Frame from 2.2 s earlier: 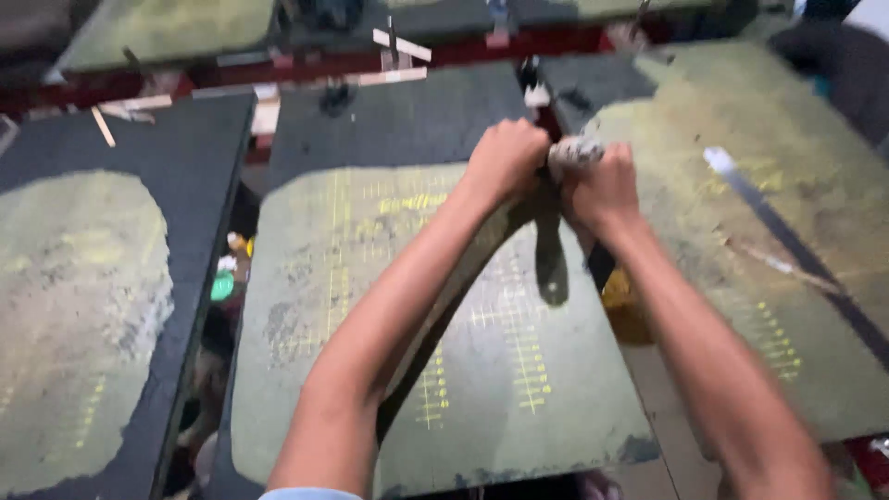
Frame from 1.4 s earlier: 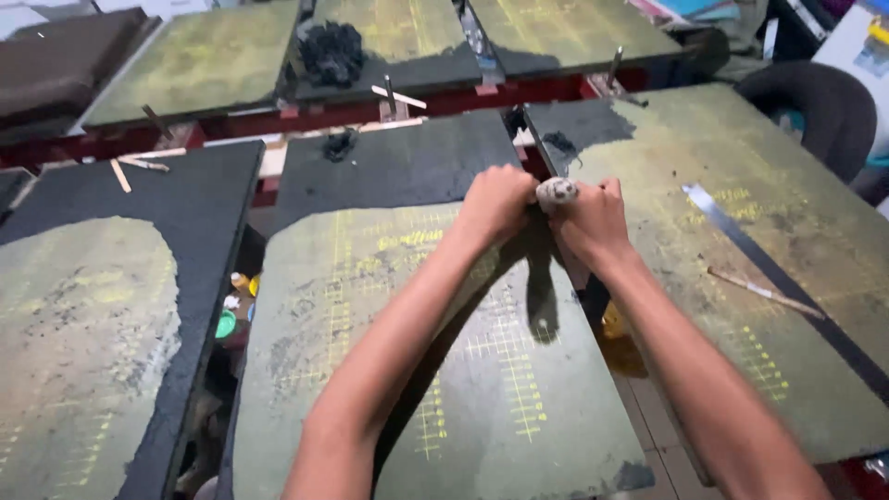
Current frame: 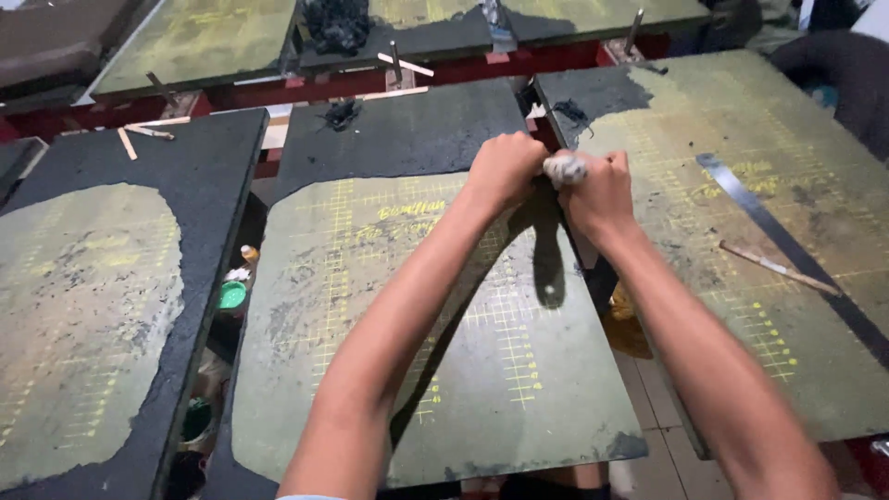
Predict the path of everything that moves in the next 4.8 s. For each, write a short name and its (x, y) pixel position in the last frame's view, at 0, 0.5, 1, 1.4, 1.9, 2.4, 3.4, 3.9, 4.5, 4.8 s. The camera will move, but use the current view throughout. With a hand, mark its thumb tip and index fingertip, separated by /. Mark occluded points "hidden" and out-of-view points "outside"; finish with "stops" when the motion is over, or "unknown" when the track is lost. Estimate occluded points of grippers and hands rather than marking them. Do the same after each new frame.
metal scraper with white wrapped handle: (558, 171) (560, 182) (545, 211) (444, 259) (424, 214) (414, 185) (397, 193) (388, 197) (390, 193) (389, 213)
left hand: (528, 182)/(532, 166) (530, 182)/(533, 172) (507, 203)/(503, 202) (421, 248)/(422, 239) (332, 212)/(324, 213) (326, 211)/(321, 228) (330, 212)/(320, 230) stops
right hand: (569, 183)/(563, 174) (563, 184)/(552, 174) (553, 190)/(530, 186) (474, 290)/(449, 244) (450, 228)/(442, 226) (425, 183)/(435, 193) (392, 197)/(396, 206) (405, 214)/(406, 216) (378, 225)/(375, 229) (379, 247)/(374, 253)

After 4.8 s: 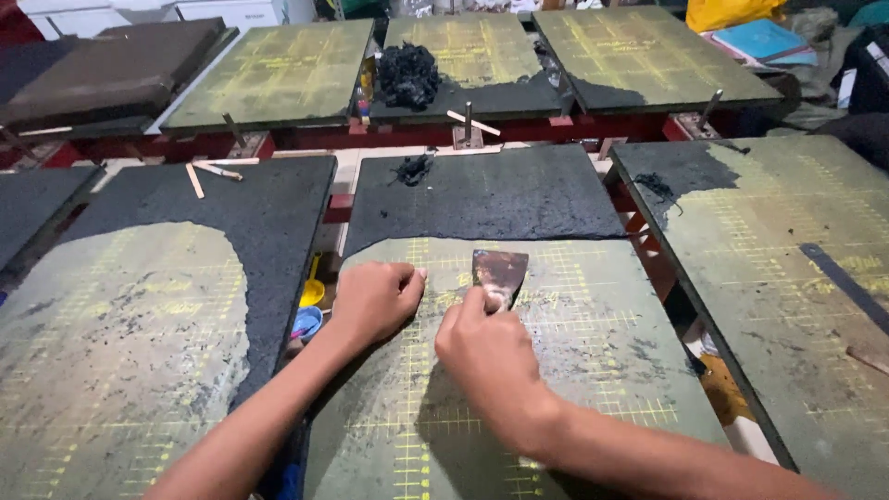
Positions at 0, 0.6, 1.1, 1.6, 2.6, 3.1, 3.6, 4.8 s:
metal scraper with white wrapped handle: (496, 287) (493, 273) (485, 271) (462, 309) (433, 276) (438, 190) (400, 287) (404, 242)
left hand: (422, 277)/(402, 295) (420, 276)/(401, 294) (421, 276)/(400, 293) (421, 274)/(401, 294) (399, 250)/(394, 273) (424, 278)/(401, 288) (417, 285)/(394, 254) (399, 245)/(400, 226)
right hand: (483, 325)/(476, 330) (482, 306)/(475, 309) (470, 302)/(463, 305) (451, 352)/(440, 336) (419, 305)/(411, 301) (403, 186)/(418, 195) (366, 288)/(386, 287) (371, 251)/(383, 260)

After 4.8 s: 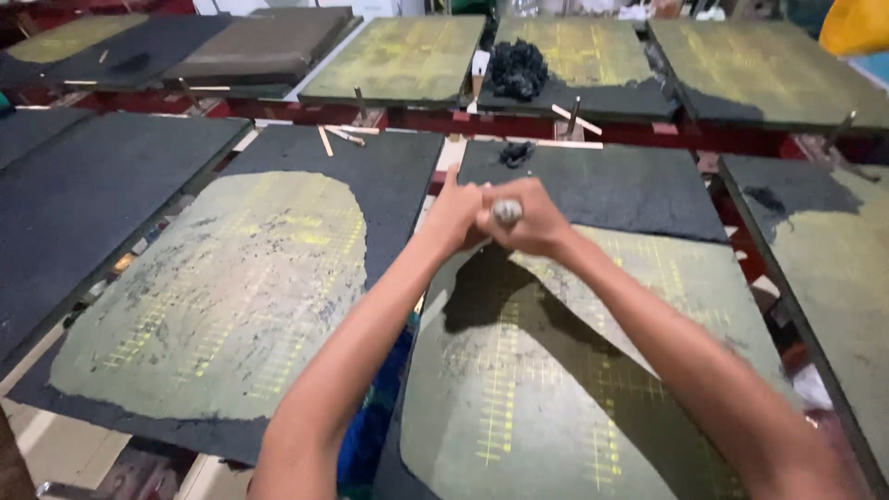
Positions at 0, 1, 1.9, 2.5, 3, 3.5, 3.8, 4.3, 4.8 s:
metal scraper with white wrapped handle: (503, 215) (502, 214) (480, 196) (479, 180) (492, 201) (502, 193) (501, 228) (476, 180) (494, 212)
left hand: (493, 221)/(495, 204) (485, 232)/(477, 223) (446, 223)/(450, 215) (454, 222)/(453, 214) (455, 231)/(460, 204) (468, 225)/(466, 212) (464, 233)/(462, 220) (443, 193)/(446, 201) (459, 230)/(461, 214)
right hand: (481, 214)/(490, 223) (478, 219)/(491, 233) (454, 203)/(459, 201) (468, 194)/(463, 195) (472, 197)/(464, 199) (483, 209)/(487, 212) (499, 229)/(477, 218) (491, 210)/(497, 200) (498, 226)/(493, 215)

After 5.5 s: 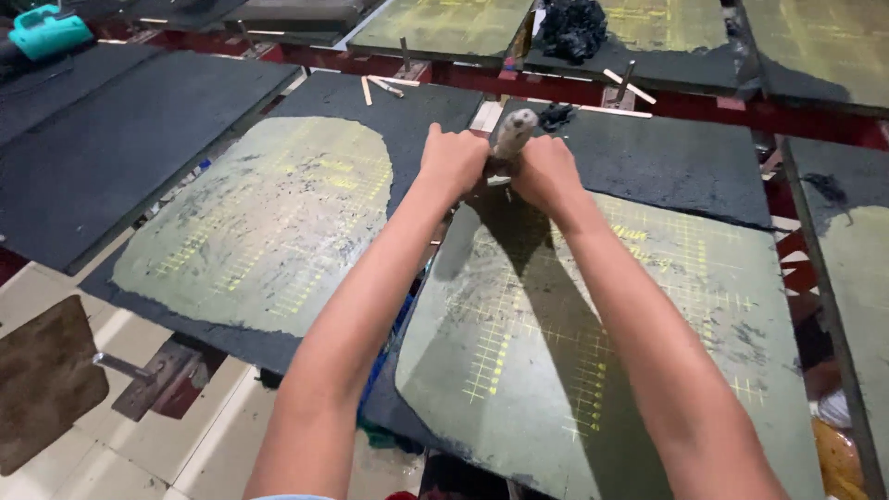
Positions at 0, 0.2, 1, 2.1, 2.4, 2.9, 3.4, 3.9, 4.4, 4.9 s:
metal scraper with white wrapped handle: (508, 144) (512, 156) (504, 169) (522, 181) (517, 180) (515, 191) (509, 191) (514, 180) (506, 160) (506, 159)
left hand: (474, 162)/(474, 164) (478, 173)/(480, 173) (475, 183)/(483, 162) (479, 186)/(483, 173) (475, 182)/(482, 169) (480, 167)/(485, 163) (484, 171)/(497, 154) (479, 170)/(496, 155) (473, 156)/(493, 157) (476, 151)/(493, 156)
right hand: (513, 170)/(524, 169) (516, 174)/(526, 177) (517, 165)/(507, 172) (519, 179)/(508, 177) (512, 172)/(505, 173) (490, 173)/(488, 171) (489, 174)/(503, 182) (505, 167)/(510, 180) (519, 174)/(515, 168) (517, 164)/(514, 169)

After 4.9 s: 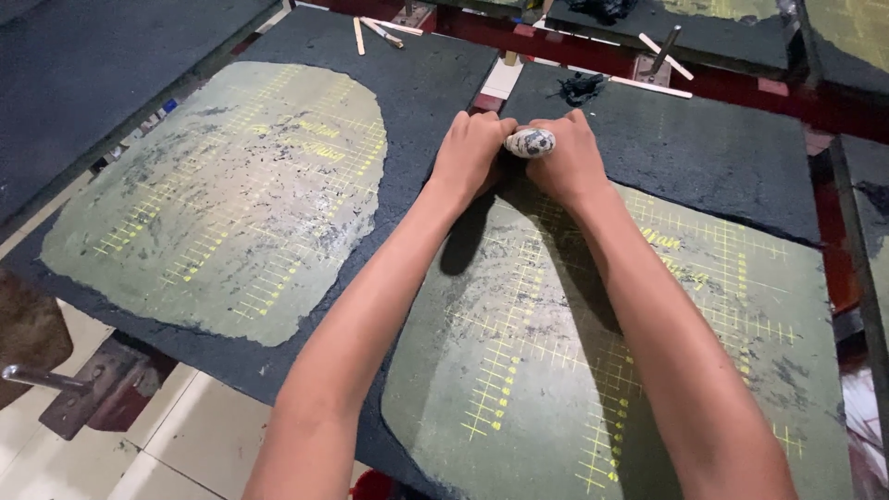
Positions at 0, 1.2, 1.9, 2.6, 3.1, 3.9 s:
metal scraper with white wrapped handle: (525, 143) (518, 135) (563, 83) (539, 181) (539, 143) (528, 152)
left hand: (490, 130)/(510, 138) (489, 132)/(500, 135) (510, 120)/(523, 115) (495, 176)/(517, 158) (505, 120)/(512, 128) (511, 172)/(506, 162)
right hand: (538, 150)/(534, 156) (549, 142)/(541, 153) (557, 128)/(551, 125) (542, 181)/(540, 179) (539, 153)/(544, 151) (560, 176)/(556, 172)

